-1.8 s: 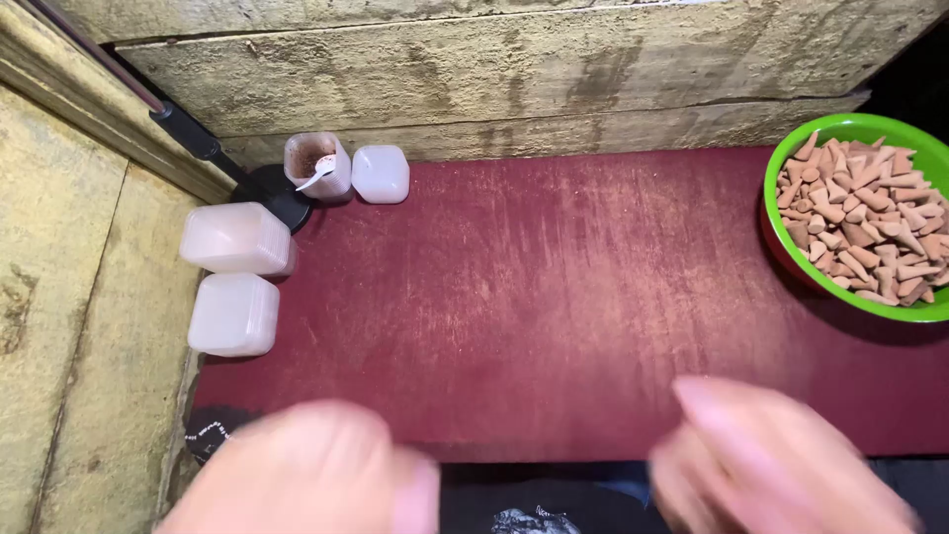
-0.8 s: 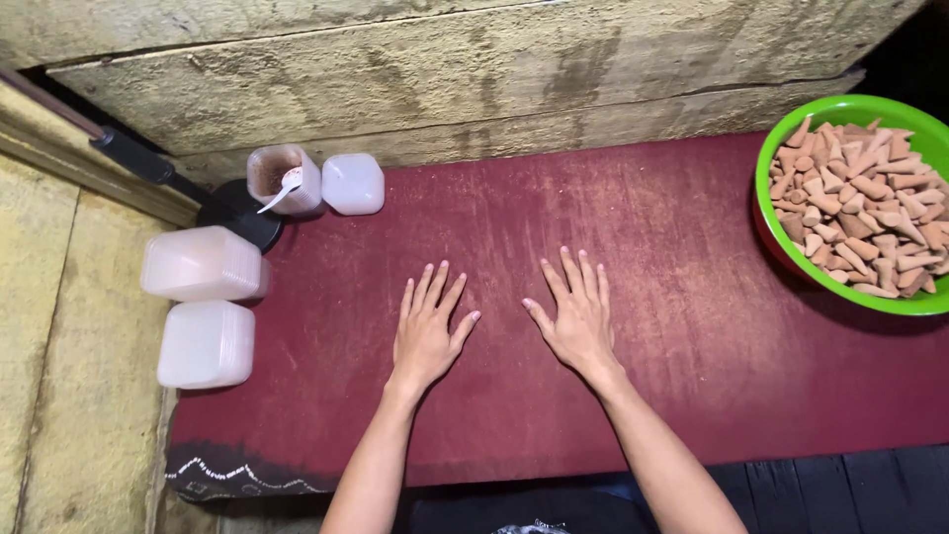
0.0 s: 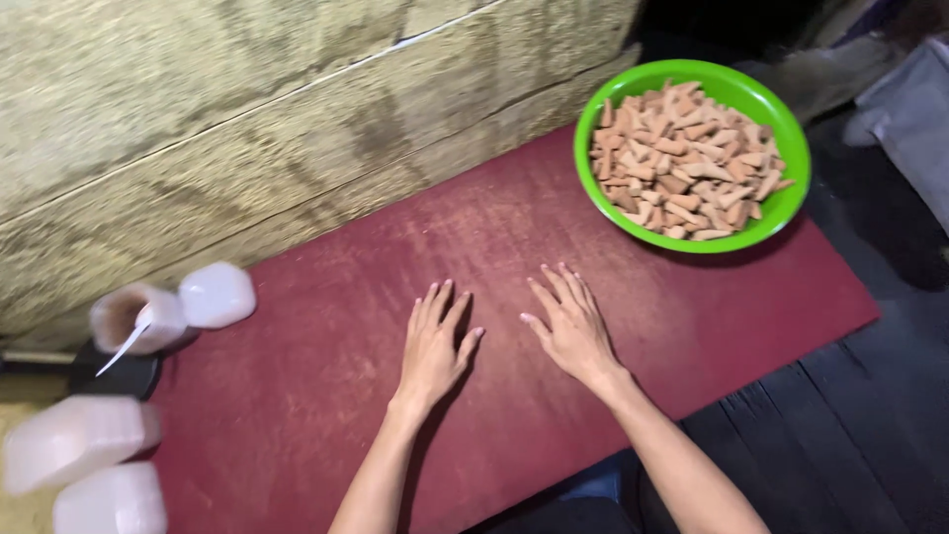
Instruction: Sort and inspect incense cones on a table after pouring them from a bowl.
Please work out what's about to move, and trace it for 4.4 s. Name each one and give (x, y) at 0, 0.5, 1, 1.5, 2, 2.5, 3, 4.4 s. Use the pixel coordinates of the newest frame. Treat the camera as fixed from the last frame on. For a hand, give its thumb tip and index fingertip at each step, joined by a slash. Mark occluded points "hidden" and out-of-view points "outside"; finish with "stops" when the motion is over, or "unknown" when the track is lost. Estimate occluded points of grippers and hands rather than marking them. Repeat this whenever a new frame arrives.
green plastic bowl: (691, 156) (691, 156) (691, 156) (680, 161) (677, 168) (672, 179) (671, 178) (679, 174)
heap of brown incense cones: (687, 162) (687, 162) (687, 162) (677, 165) (675, 171) (669, 179) (667, 179) (677, 176)
left hand: (481, 332)/(469, 296) (599, 290)/(592, 256) (583, 251)/(582, 261) (625, 207)/(598, 180) (620, 213)/(592, 191) (615, 232)/(594, 204) (606, 227)/(572, 202) (621, 259)/(613, 249)
right hand: (523, 318)/(530, 283) (664, 285)/(670, 265) (704, 267)/(700, 263) (748, 219)/(760, 207) (733, 233)/(745, 222) (720, 257)/(747, 229) (711, 264)/(728, 238) (727, 252)/(730, 238)

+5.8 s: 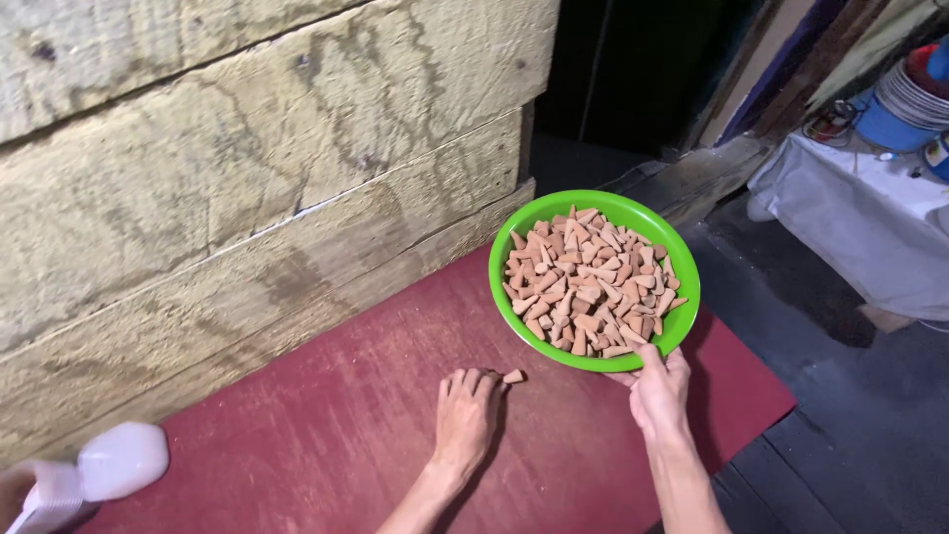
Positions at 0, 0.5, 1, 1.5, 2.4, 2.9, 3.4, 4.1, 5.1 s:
green plastic bowl: (593, 280) (536, 328) (486, 364) (486, 359) (539, 330) (531, 333) (518, 340) (520, 343) (526, 344)
heap of brown incense cones: (590, 283) (532, 330) (482, 367) (484, 361) (533, 333) (525, 335) (505, 348) (503, 347) (507, 355)
brown incense cone: (513, 377) (422, 414) (398, 437) (396, 437) (394, 436) (394, 436) (394, 436) hidden hidden
left hand: (506, 390)/(499, 379) (412, 424)/(409, 418) (390, 449)/(384, 438) (443, 430)/(416, 396) (529, 392)/(496, 320) (493, 376)/(466, 329) (451, 400)/(412, 340) (587, 394)/(586, 336) (478, 418)/(468, 377)
right hand: (633, 343)/(645, 322) (592, 391)/(599, 362) (527, 434)/(547, 390) (527, 437)/(535, 389) (565, 420)/(583, 366) (547, 428)/(557, 384) (528, 440)/(552, 389) (529, 444)/(563, 399) (523, 452)/(557, 412)

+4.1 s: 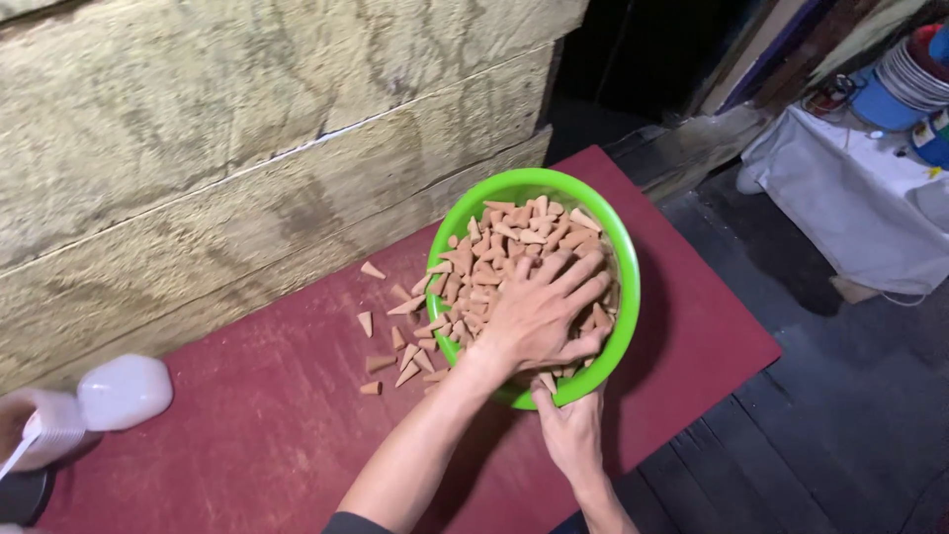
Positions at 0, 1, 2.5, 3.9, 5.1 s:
left hand: (605, 334)/(605, 279) (495, 356)/(486, 317) (529, 438)/(536, 395) (494, 404)/(481, 388) (468, 368)/(468, 347)
right hand: (539, 383)/(573, 342) (532, 391)/(564, 355) (515, 415)/(546, 360) (514, 409)/(543, 358) (507, 412)/(549, 364)

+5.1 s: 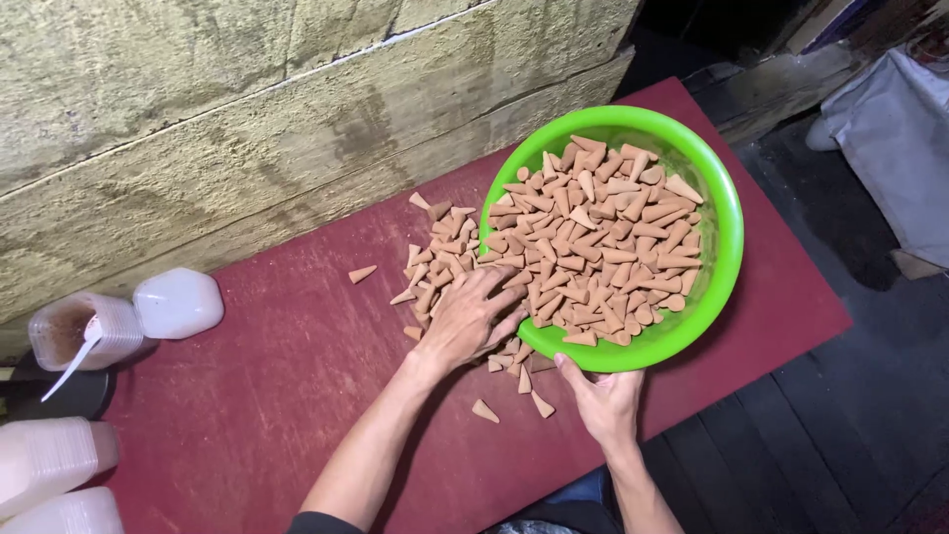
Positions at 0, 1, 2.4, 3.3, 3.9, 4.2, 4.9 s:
left hand: (524, 311)/(524, 290) (546, 310)/(533, 263) (625, 256)/(630, 180) (520, 242)/(499, 229) (589, 224)/(580, 171) (602, 251)/(588, 202) (530, 264)/(512, 244)

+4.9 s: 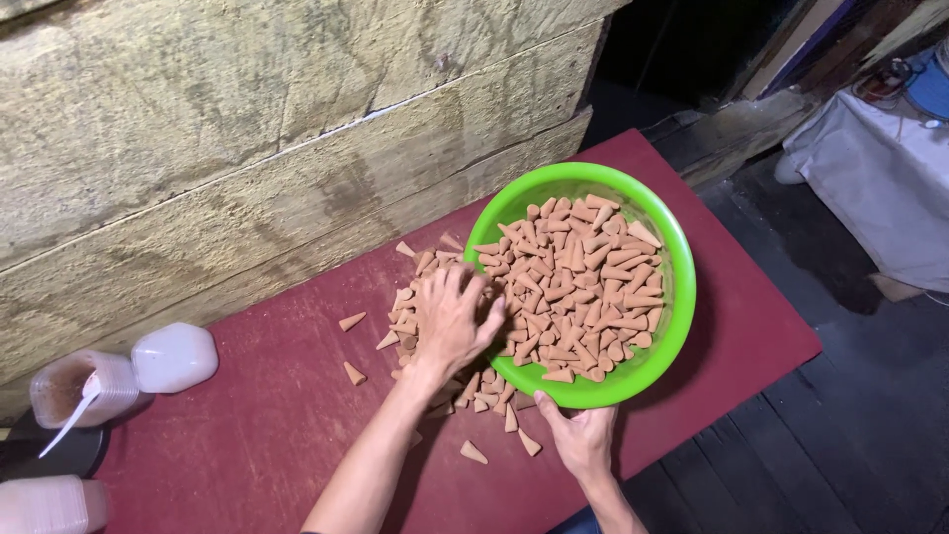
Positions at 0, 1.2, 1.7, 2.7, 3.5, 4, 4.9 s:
left hand: (504, 302)/(488, 284) (589, 274)/(581, 269) (505, 311)/(493, 289) (539, 347)/(531, 322) (504, 343)/(491, 318) (554, 303)/(550, 232) (502, 313)/(488, 301)

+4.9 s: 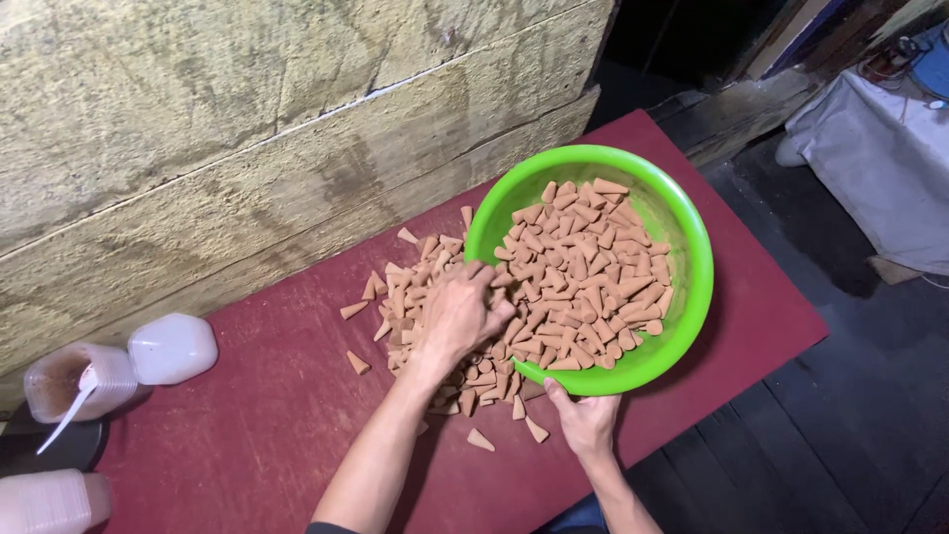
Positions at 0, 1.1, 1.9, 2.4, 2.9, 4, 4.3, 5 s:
heap of brown incense cones: (541, 291) (532, 290) (533, 294) (531, 296) (528, 296) (515, 303) stops
left hand: (510, 297)/(494, 285) (622, 247)/(576, 193) (588, 271)/(570, 230) (555, 304)/(546, 259) (508, 309)/(507, 281) (584, 375)/(577, 299) (570, 378)/(562, 307) (507, 352)/(504, 322)

